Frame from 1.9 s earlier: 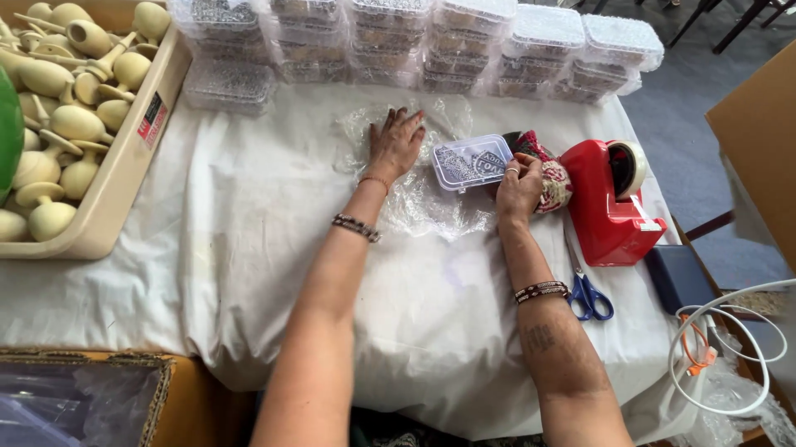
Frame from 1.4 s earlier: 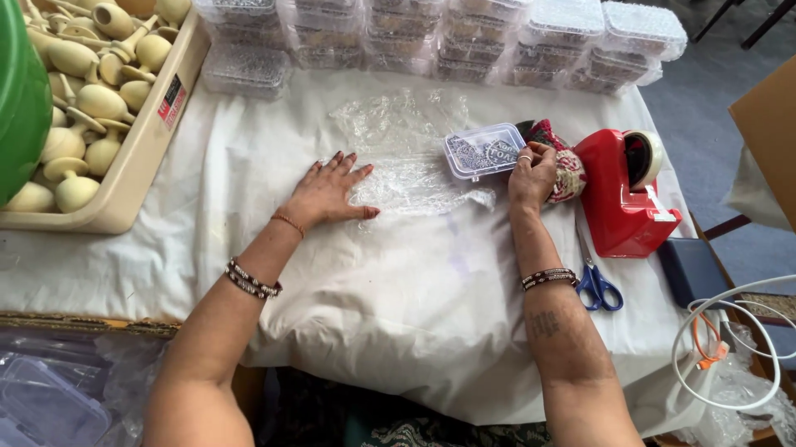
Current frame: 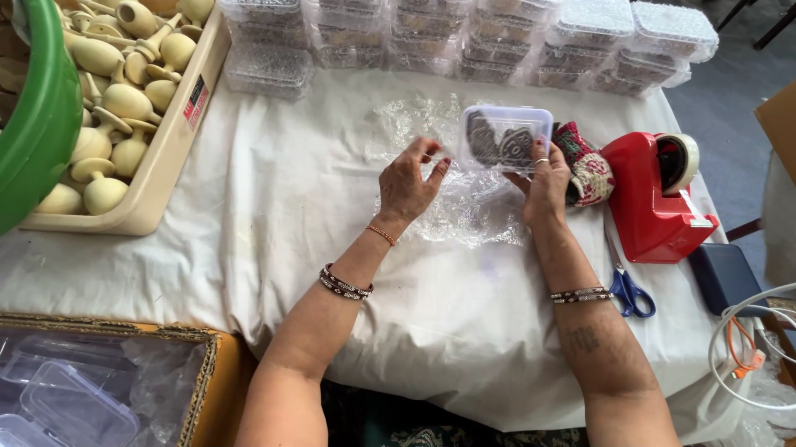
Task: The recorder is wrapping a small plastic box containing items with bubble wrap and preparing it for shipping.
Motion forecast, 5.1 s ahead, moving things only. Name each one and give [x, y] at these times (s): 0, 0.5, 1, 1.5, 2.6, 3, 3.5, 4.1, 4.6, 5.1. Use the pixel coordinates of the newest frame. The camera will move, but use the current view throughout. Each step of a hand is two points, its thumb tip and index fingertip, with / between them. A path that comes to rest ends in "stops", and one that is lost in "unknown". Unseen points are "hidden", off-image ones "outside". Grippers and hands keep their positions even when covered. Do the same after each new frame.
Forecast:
small clear plastic box with items: [505, 138] [507, 128] [463, 148] [465, 140] [449, 157] [439, 167] [442, 169] [445, 170] [448, 176] [454, 178]
bubble wrap sheet: [450, 176] [450, 176] [450, 176] [450, 176] [445, 174] [439, 180] [442, 187] stops
left hand: [448, 158]/[431, 141] [443, 164]/[441, 144] [424, 143]/[419, 132] [423, 162]/[419, 136] [399, 149]/[387, 150] [405, 141]/[394, 128] [469, 194]/[449, 158] [432, 183]/[444, 158] [424, 188]/[441, 166] [456, 206]/[457, 149]
right hand: [539, 142]/[532, 139] [518, 145]/[542, 126] [469, 171]/[470, 149] [473, 171]/[480, 145] [505, 165]/[506, 173] [479, 171]/[477, 180] [480, 164]/[458, 169] [461, 189]/[455, 165] [464, 195]/[466, 185] [461, 179]/[467, 161]

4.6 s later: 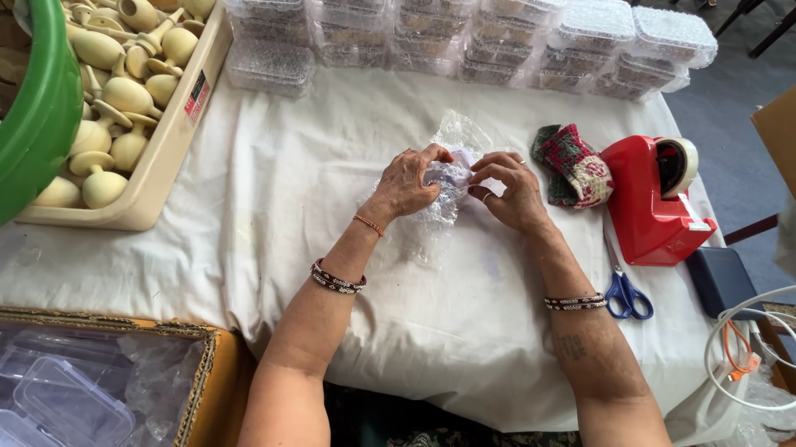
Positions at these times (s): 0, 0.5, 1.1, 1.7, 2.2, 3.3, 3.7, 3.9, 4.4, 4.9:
small clear plastic box with items: [453, 174] [459, 176] [457, 173] [457, 173] [457, 179] [458, 176] [458, 178] [455, 178] [457, 183] [440, 188]
left hand: [429, 186]/[446, 164] [461, 205]/[463, 147] [463, 199]/[455, 161] [459, 201]/[457, 140] [455, 204]/[464, 146] [459, 190]/[447, 188] [471, 226]/[453, 188] [435, 206]/[433, 198] [455, 198]/[444, 187] [392, 196]/[412, 181]
right hand: [469, 193]/[471, 184] [466, 178]/[473, 159] [470, 187]/[476, 191] [549, 153]/[545, 142] [470, 206]/[468, 169] [482, 199]/[472, 186] [470, 196]/[477, 190] [471, 195]/[478, 188] [448, 211]/[447, 177] [444, 204]/[447, 176]

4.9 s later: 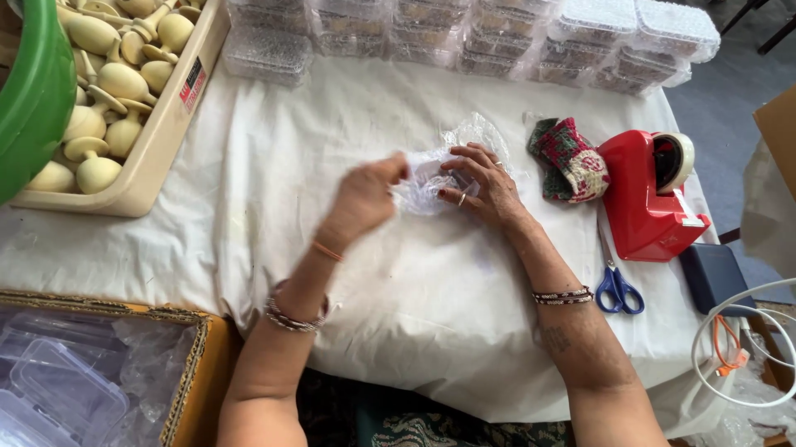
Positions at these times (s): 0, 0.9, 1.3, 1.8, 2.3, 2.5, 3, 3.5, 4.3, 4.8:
small clear plastic box with items: [435, 181] [447, 175] [447, 175] stops
left hand: [387, 189]/[408, 174] [444, 188]/[439, 169] [445, 183]/[443, 166] [456, 189]/[443, 175] [463, 183]/[459, 178] [474, 214]/[461, 191] [475, 211]/[467, 199] [470, 199]/[467, 188] [469, 170]/[460, 159] [482, 184]/[454, 150]
right hand: [439, 198]/[443, 169] [473, 164]/[459, 160] [472, 188]/[471, 182] [466, 183]/[476, 165] [484, 198]/[480, 179] [486, 198]/[487, 187] [482, 197]/[484, 186] [489, 190]/[487, 173] [482, 162]/[485, 153] [481, 159]/[485, 154]

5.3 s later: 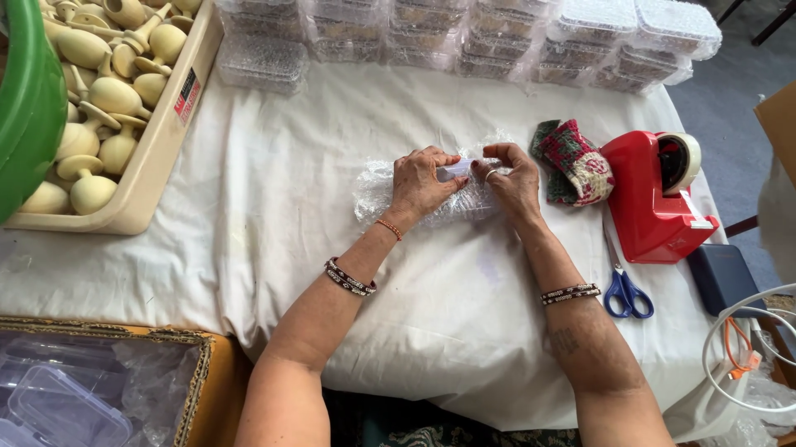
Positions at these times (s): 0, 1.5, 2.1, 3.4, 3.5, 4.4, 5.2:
small clear plastic box with items: [453, 180] [459, 187] [457, 192] [456, 196] stops
left hand: [468, 183]/[458, 163] [453, 196]/[473, 163] [461, 193]/[483, 187] [467, 189]/[481, 175] [466, 191]/[481, 182] stops
right hand: [476, 164]/[485, 152] [483, 170]/[486, 166] [499, 190]/[485, 171] [482, 196]/[479, 192] [484, 202]/[478, 192] [622, 287]/[623, 277] [686, 196]/[692, 203]

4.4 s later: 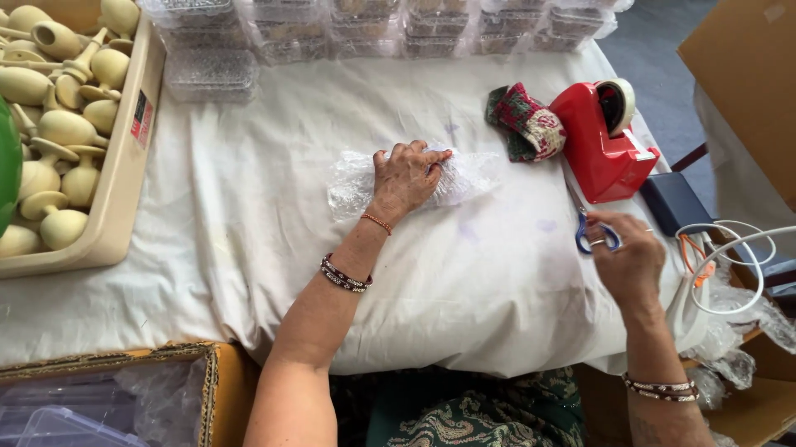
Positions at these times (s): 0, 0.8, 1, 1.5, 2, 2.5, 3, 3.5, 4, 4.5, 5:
piece of clear tape: hidden [631, 141] [641, 140] [643, 164] [566, 202] [439, 167] [447, 159] stops
right hand: [587, 228]/[586, 219] [628, 140]/[634, 146] [641, 127]/[640, 131] [640, 167]/[636, 185] [574, 172]/[564, 178] [445, 173]/[445, 171] [456, 160]/[459, 157] [453, 155]/[457, 148] [453, 159]/[456, 151] [458, 152]/[456, 154] [463, 159]/[453, 156]

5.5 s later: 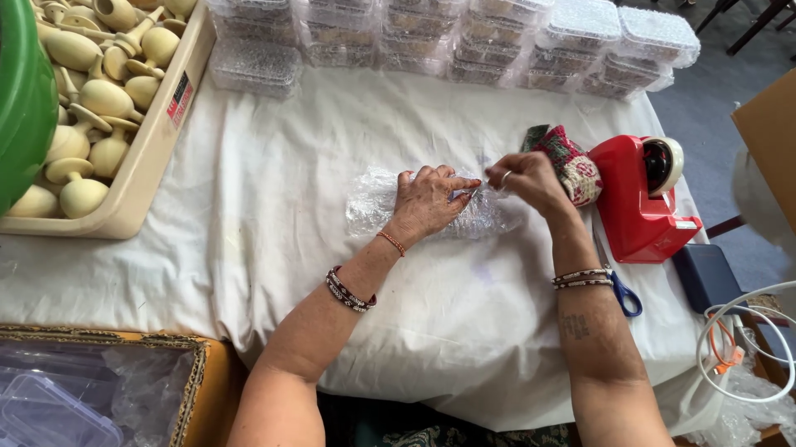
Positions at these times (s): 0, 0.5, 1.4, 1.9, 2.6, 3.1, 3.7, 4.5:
small clear plastic box with items: [450, 200] [451, 200] [447, 178] [457, 180] [462, 179] [453, 176] stops
bubble wrap sheet: [434, 205] [434, 206] [443, 181] [461, 189] [465, 189] [459, 183] stops
left hand: [469, 197]/[477, 187] [470, 198]/[475, 186] [443, 168]/[420, 136] [429, 177]/[434, 142] [460, 191]/[451, 166] [470, 206]/[469, 164] [445, 179]/[441, 169] [460, 184]/[462, 176]
right hand: [497, 165]/[494, 167] [490, 182]/[492, 191] [475, 175]/[483, 192] [486, 169]/[483, 151] [470, 188]/[487, 189] [477, 170]/[478, 184] [482, 192]/[483, 196] [475, 194]/[482, 197]

